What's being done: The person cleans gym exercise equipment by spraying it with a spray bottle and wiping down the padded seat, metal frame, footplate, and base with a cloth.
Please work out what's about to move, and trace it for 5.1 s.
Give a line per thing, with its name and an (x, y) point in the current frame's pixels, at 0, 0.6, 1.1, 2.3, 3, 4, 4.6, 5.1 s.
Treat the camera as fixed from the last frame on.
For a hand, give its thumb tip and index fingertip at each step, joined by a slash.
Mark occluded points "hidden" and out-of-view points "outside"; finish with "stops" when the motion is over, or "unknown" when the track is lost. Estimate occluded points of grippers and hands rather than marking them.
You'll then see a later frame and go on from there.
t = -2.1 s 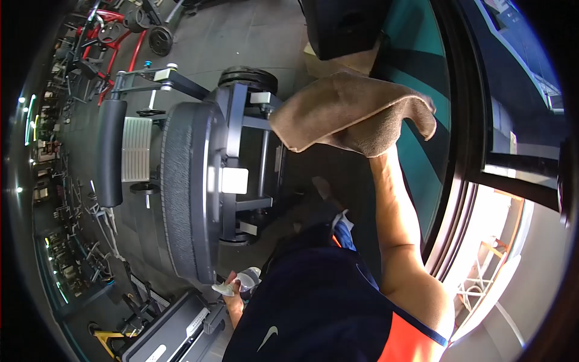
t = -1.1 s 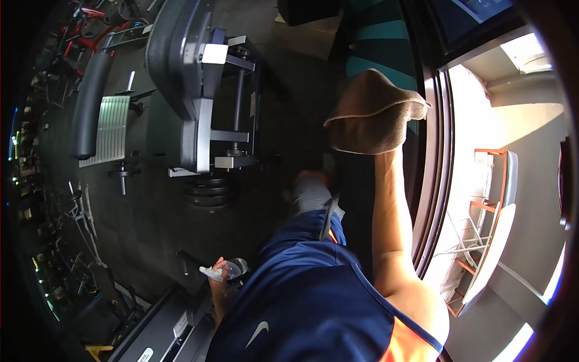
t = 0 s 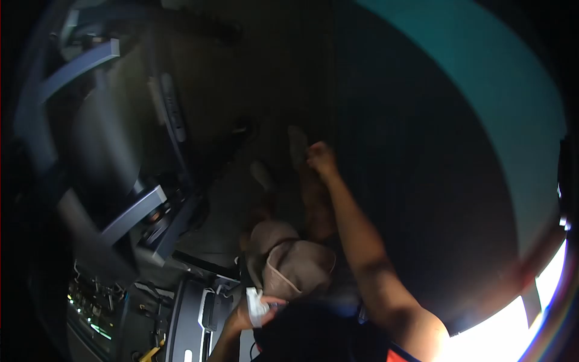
brown cloth: (294, 262) (285, 226) (264, 280) (285, 255) (295, 218) (291, 217) (290, 225) (293, 222)
clear spray bottle with white nozzle: (256, 303) hidden hidden (279, 288) (288, 251) (283, 253) stops
left hand: (277, 310)/(279, 298) (283, 240)/(285, 234) (265, 325)/(268, 317) (283, 301)/(291, 290) (286, 253)/(293, 242) (282, 259)/(287, 249) (282, 264)/(290, 256) (281, 264)/(287, 253)
right hand: (308, 155)/(308, 155) (327, 115)/(328, 114) (403, 199)/(392, 197) (312, 148)/(313, 147) (303, 120)/(305, 118) (301, 120)/(301, 120) (300, 124)/(302, 124) (302, 117)/(303, 116)

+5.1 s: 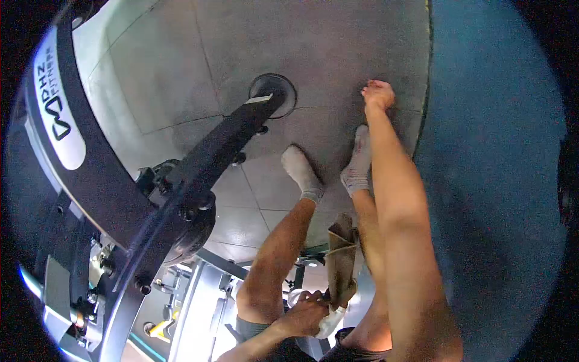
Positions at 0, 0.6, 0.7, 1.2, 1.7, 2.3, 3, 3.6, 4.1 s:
brown cloth: (341, 261) (338, 308) (330, 339) hidden hidden hidden hidden hidden hidden
clear spray bottle with white nozzle: (321, 317) (321, 344) outside hidden hidden hidden hidden outside outside
left hand: (312, 327)/(324, 312) (312, 356)/(323, 348) outside unknown
right hand: (369, 82)/(370, 80) (366, 203)/(362, 199) (358, 347)/(354, 345) unknown

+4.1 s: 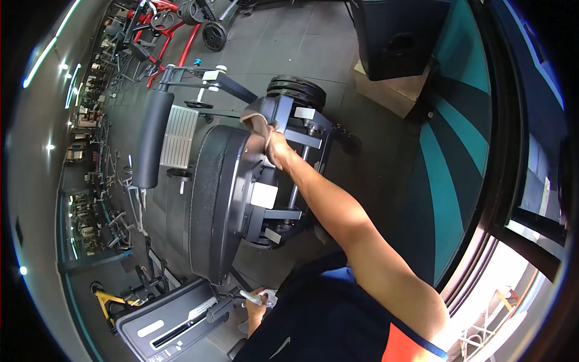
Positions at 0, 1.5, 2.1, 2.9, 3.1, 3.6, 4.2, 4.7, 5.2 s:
brown cloth: (260, 129) (195, 282) (201, 237) (296, 160) (294, 205) (260, 230) (297, 199) (285, 234) (286, 223)
clear spray bottle with white nozzle: (261, 298) hidden hidden (257, 300) (260, 302) (243, 309) (239, 312) stops
left hand: (265, 296)/(262, 291) (248, 303)/(247, 298) (257, 298)/(255, 291) (269, 303)/(264, 294) (268, 305)/(262, 296) (244, 309)/(241, 301) (242, 313)/(223, 301) (243, 310)/(225, 295) (241, 311)/(224, 294)
right hand: (267, 124)/(256, 130) (206, 290)/(198, 281) (240, 246)/(225, 238) (280, 163)/(273, 165) (280, 203)/(280, 193) (255, 235)/(253, 224) (287, 206)/(293, 199) (268, 238)/(273, 229) (290, 224)/(290, 218)

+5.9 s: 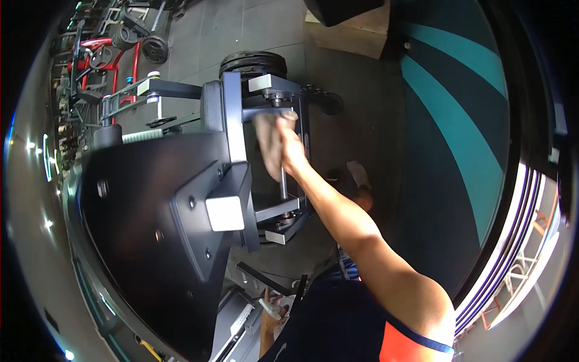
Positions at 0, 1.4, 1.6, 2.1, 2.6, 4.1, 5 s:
brown cloth: (271, 142) (295, 107) (283, 73) (291, 89) (282, 86) (318, 115) (312, 208)
clear spray bottle with white nozzle: (276, 308) (296, 286) (298, 287) (300, 286) (310, 280) (313, 272) (301, 287)
left hand: (287, 308)/(266, 289) (306, 290)/(283, 267) (308, 290)/(285, 268) (309, 290)/(288, 271) (318, 285)/(300, 266) (319, 279)/(304, 261) (303, 293)/(299, 282)
right hand: (277, 124)/(269, 127) (281, 122)/(284, 115) (254, 94)/(259, 84) (290, 82)/(287, 82) (281, 80)/(282, 81) (323, 119)/(325, 121) (307, 209)/(304, 208)

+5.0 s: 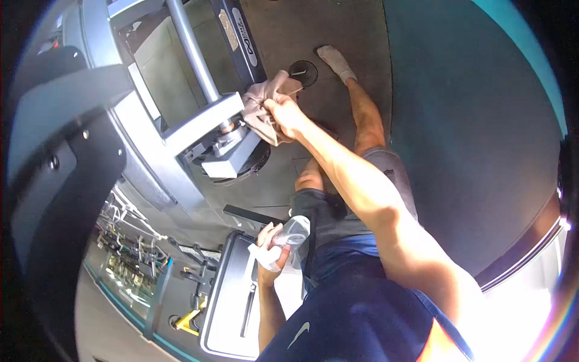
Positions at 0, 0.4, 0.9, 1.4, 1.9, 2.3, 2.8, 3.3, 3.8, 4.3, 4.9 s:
brown cloth: (267, 107) (266, 179) (265, 85) (224, 2) (272, 101) (272, 98) (288, 93) (292, 86) outside outside (400, 111)
clear spray bottle with white nozzle: (285, 240) (284, 249) (286, 242) (298, 222) (305, 215) (305, 220) (314, 218) (315, 215) (312, 210) (304, 213) (292, 281)
left hand: (289, 248)/(279, 232) (288, 255)/(284, 245) (289, 247)/(275, 226) (304, 231)/(294, 210) (308, 224)/(299, 208) (306, 227)/(298, 211) (313, 226)/(305, 213) (320, 213)/(314, 200) (316, 199)/(307, 183) (316, 228)/(303, 201) (309, 287)/(288, 268)
right hand: (258, 111)/(254, 111) (275, 171)/(268, 163) (235, 90)/(245, 80) outside (265, 80)/(266, 90) (260, 117)/(261, 117) (281, 93)/(285, 98) (281, 64)/(282, 73) outside outside (355, 212)/(428, 168)

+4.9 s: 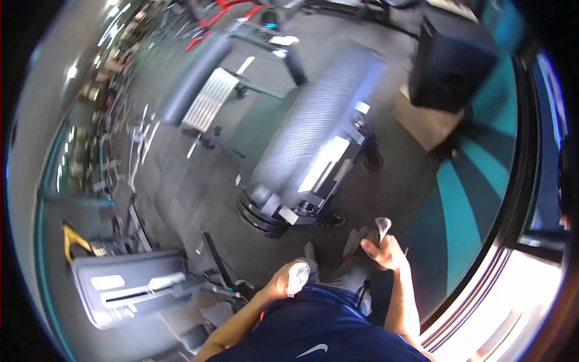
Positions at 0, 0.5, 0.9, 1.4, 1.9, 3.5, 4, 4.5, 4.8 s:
brown cloth: (378, 235) (230, 282) (183, 289) (159, 271) (133, 205) (227, 223) (257, 195) (284, 229) (306, 211)
clear spray bottle with white nozzle: (298, 276) (220, 299) (173, 314) (154, 284) (130, 235) (172, 172) (183, 178) (189, 179) (196, 192)
left hand: (301, 285)/(304, 268) (227, 305)/(220, 295) (177, 312)/(169, 305) (155, 283)/(151, 274) (132, 235)/(129, 220) (170, 175)/(176, 175) (183, 180)/(188, 180) (188, 181)/(194, 178) (195, 194)/(200, 192)
right hand: (363, 244)/(376, 252) (237, 296)/(240, 288) (199, 272)/(197, 268) (157, 256)/(164, 263) (130, 208)/(134, 210) (230, 216)/(239, 224) (258, 195)/(269, 198) (285, 217)/(291, 231) (299, 195)/(306, 211)

